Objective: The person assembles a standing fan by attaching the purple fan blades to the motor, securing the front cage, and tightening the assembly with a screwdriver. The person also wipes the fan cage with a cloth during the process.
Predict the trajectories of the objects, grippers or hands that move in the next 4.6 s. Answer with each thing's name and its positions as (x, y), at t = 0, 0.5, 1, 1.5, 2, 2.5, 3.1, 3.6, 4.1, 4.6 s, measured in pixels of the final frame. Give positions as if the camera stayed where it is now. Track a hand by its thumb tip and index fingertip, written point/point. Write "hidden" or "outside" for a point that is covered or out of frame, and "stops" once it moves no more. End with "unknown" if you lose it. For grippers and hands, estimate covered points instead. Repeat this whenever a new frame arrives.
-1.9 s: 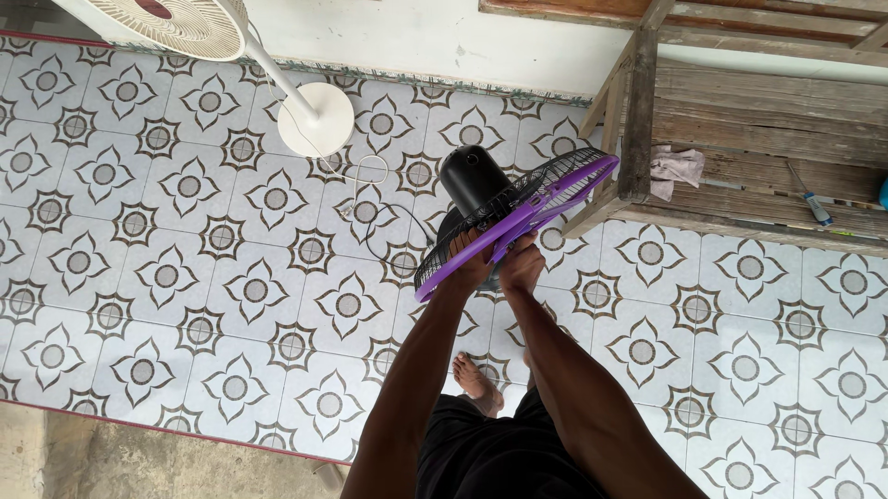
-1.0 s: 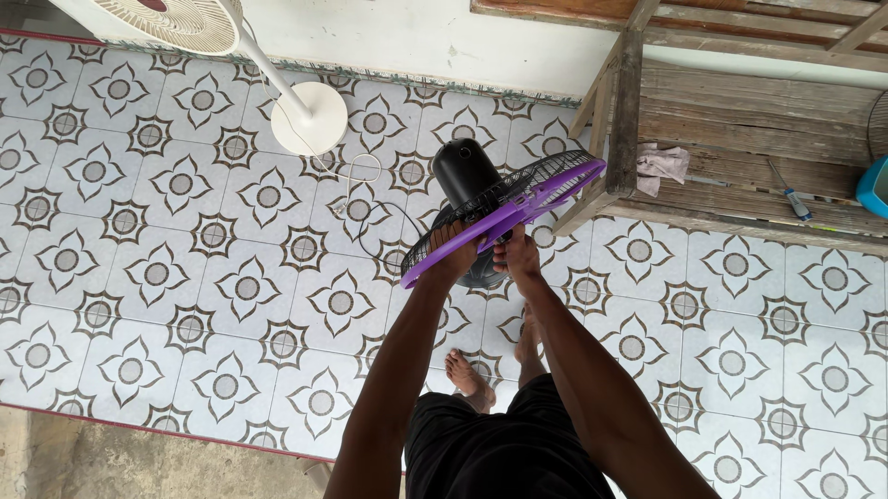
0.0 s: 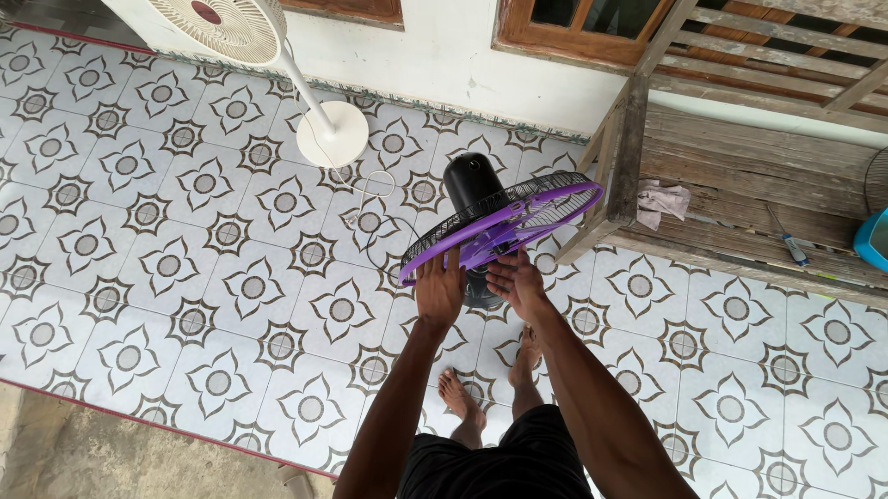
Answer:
black blade lock nut: (505, 249) (506, 255) (503, 253) (506, 255) (488, 245) stops
left hand: (461, 266)/(454, 238) (455, 254)/(449, 263) (457, 253)/(449, 252) (455, 270)/(450, 251) (521, 307)/(516, 287) (700, 302)/(698, 289) (800, 248)/(797, 242) (796, 215)/(789, 213) (750, 210)/(743, 207) (686, 203)/(676, 198)
right hand: (523, 248)/(498, 259) (509, 247)/(497, 265) (520, 241)/(501, 260) (530, 255)/(499, 269) (573, 273)/(545, 284) (752, 280)/(734, 283) outside/(876, 256) outside/(886, 225) (823, 218)/(811, 225) (771, 221)/(759, 229)

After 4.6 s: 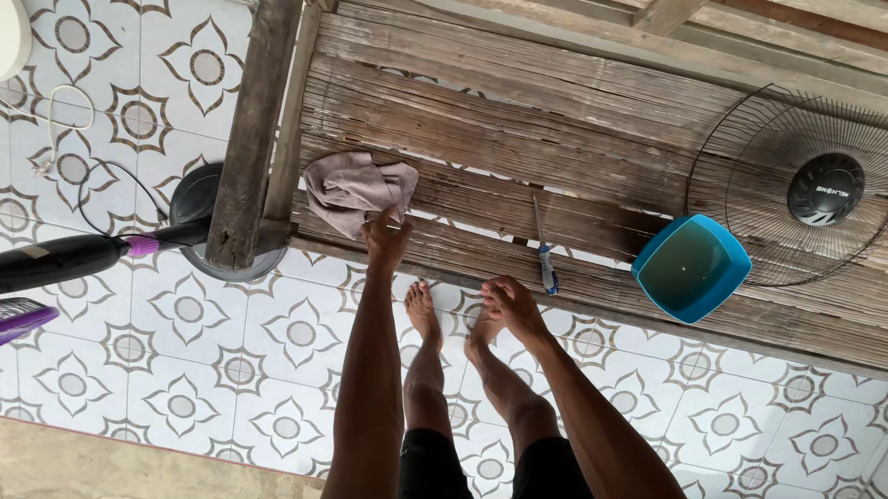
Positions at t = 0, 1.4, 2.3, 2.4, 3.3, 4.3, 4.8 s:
pale mauve cloth: (357, 190) (233, 467) outside outside (90, 417) outside outside
left hand: (409, 225)/(399, 212) outside outside outside outside outside outside
right hand: (493, 286)/(486, 286) outside outside outside outside outside outside

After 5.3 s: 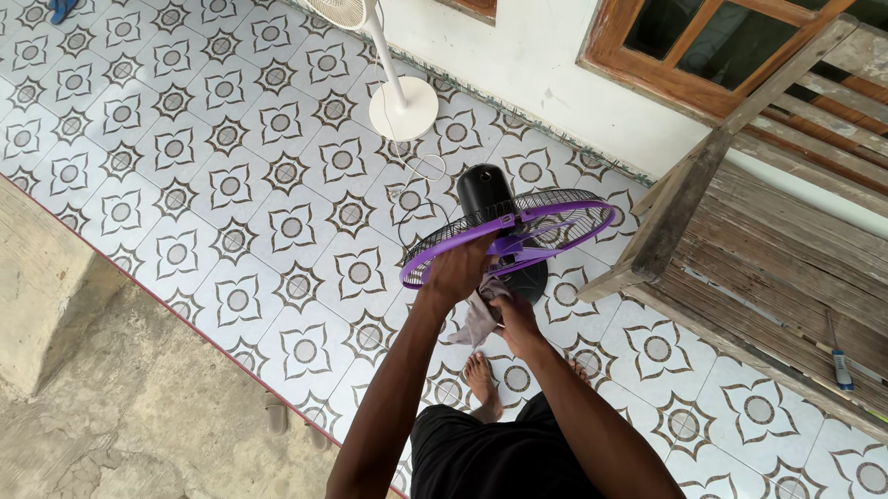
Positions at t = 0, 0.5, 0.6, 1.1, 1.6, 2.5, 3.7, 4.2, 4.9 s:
pale mauve cloth: (476, 319) (477, 272) (464, 275) (463, 292) (518, 292) (537, 309) (825, 353) (799, 313) (782, 271)
left hand: (492, 255)/(497, 223) (450, 265)/(458, 256) (447, 260)/(451, 252) (444, 263)/(452, 248) (433, 274)/(429, 245) (495, 329)/(487, 311) (845, 357)/(847, 342) (830, 314)/(815, 303) outside
right hand: (494, 301)/(491, 292) (464, 275)/(479, 258) (454, 289)/(456, 274) (451, 298)/(447, 285) (524, 296)/(528, 285) (554, 315)/(558, 304) outside (885, 334)/(865, 334) outside

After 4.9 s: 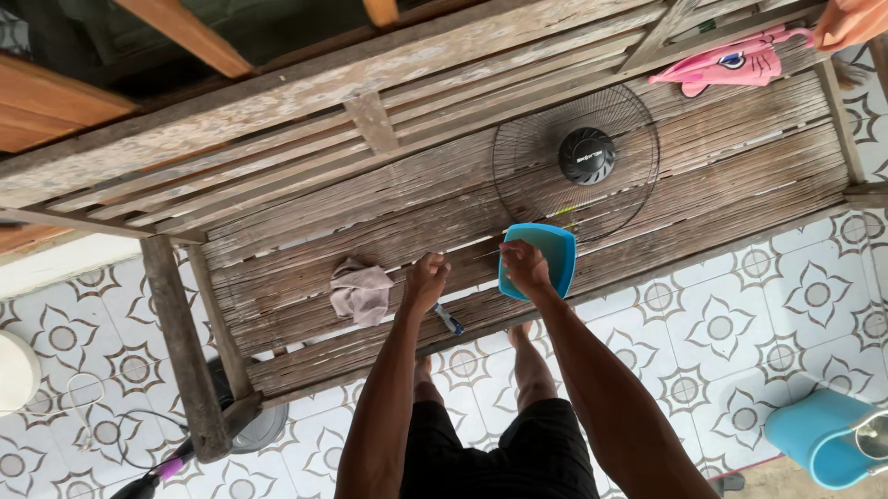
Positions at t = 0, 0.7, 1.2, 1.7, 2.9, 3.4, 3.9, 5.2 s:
pale mauve cloth: (361, 291) (361, 291) (361, 291) (361, 291) (361, 291) (361, 291) (342, 271) (136, 493)
black wire front fan cage: (583, 159) (576, 144) (601, 145) (633, 158) outside (176, 495) (212, 400) outside
left hand: (447, 265)/(440, 259) (517, 172)/(478, 162) (539, 148)/(505, 150) (527, 137)/(519, 143) outside outside (242, 482)/(243, 465) outside
right hand: (503, 249)/(499, 249) (617, 153)/(651, 149) (665, 184)/(668, 160) (712, 177)/(699, 207) (339, 429)/(357, 449) (291, 328)/(309, 351) (353, 277)/(344, 267) outside/(152, 496)

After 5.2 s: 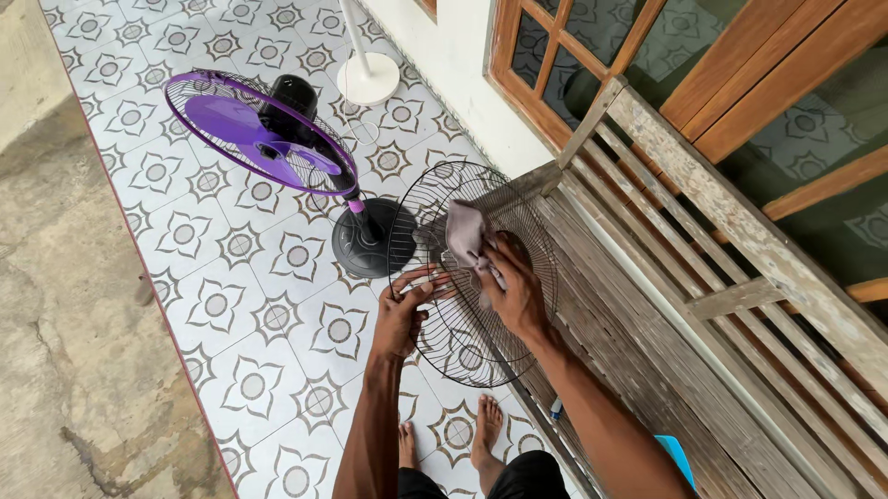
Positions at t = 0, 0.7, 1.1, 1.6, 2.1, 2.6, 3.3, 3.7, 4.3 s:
pale mauve cloth: (468, 233) (514, 243) (496, 233) (483, 286) (408, 294) (468, 262) (466, 295) (468, 333) (501, 305)
black wire front fan cage: (486, 269) (456, 272) (441, 279) (432, 304) (454, 327) (415, 304) (452, 241) (377, 232) (344, 229)
left hand: (427, 286)/(428, 274) (382, 303)/(394, 279) (382, 312)/(394, 289) (367, 332)/(380, 311) (388, 319)/(393, 299) (345, 310)/(350, 300) (403, 348)/(409, 329) (390, 340)/(413, 309) (257, 298)/(263, 273)
right hand: (483, 275)/(485, 248) (496, 269)/(505, 243) (477, 269)/(481, 242) (488, 279)/(490, 261) (414, 312)/(418, 299) (452, 308)/(452, 281) (471, 271)/(469, 260) (479, 274)/(473, 266) (503, 289)/(511, 287)

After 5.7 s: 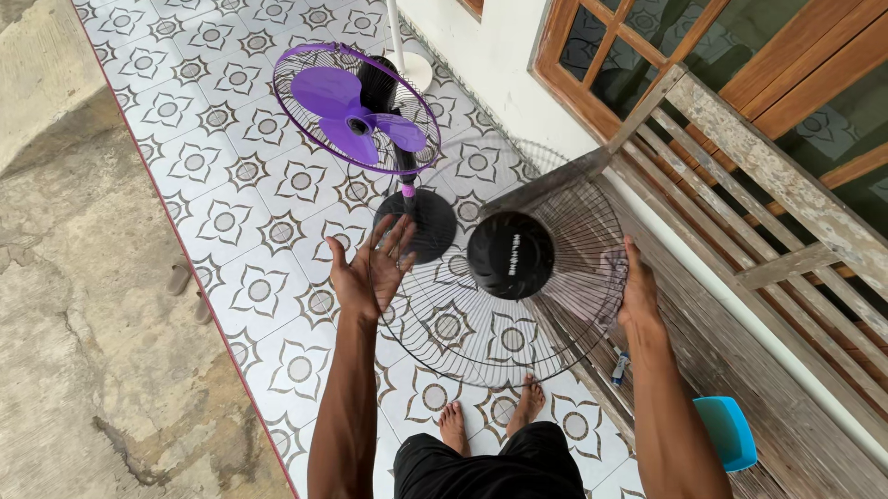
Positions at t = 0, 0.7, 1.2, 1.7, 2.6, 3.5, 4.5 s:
pale mauve cloth: (594, 288) (622, 290) (521, 277) (524, 276) (543, 298) (553, 294) (564, 311)
black wire front fan cage: (509, 256) (523, 241) (517, 233) (541, 267) (542, 273) (545, 283) (580, 274)
left hand: (328, 241)/(389, 223) (378, 229)/(407, 237) (458, 238)/(465, 240) (438, 251)/(466, 253) (452, 248)/(474, 251) (447, 257)/(469, 259) (499, 254)/(513, 253)
right hand: (632, 238)/(612, 249) (664, 250)/(627, 261) (479, 313)/(495, 307) (530, 280)/(524, 258) (549, 306)/(555, 284) (574, 278)/(564, 269) (562, 301)/(565, 293)

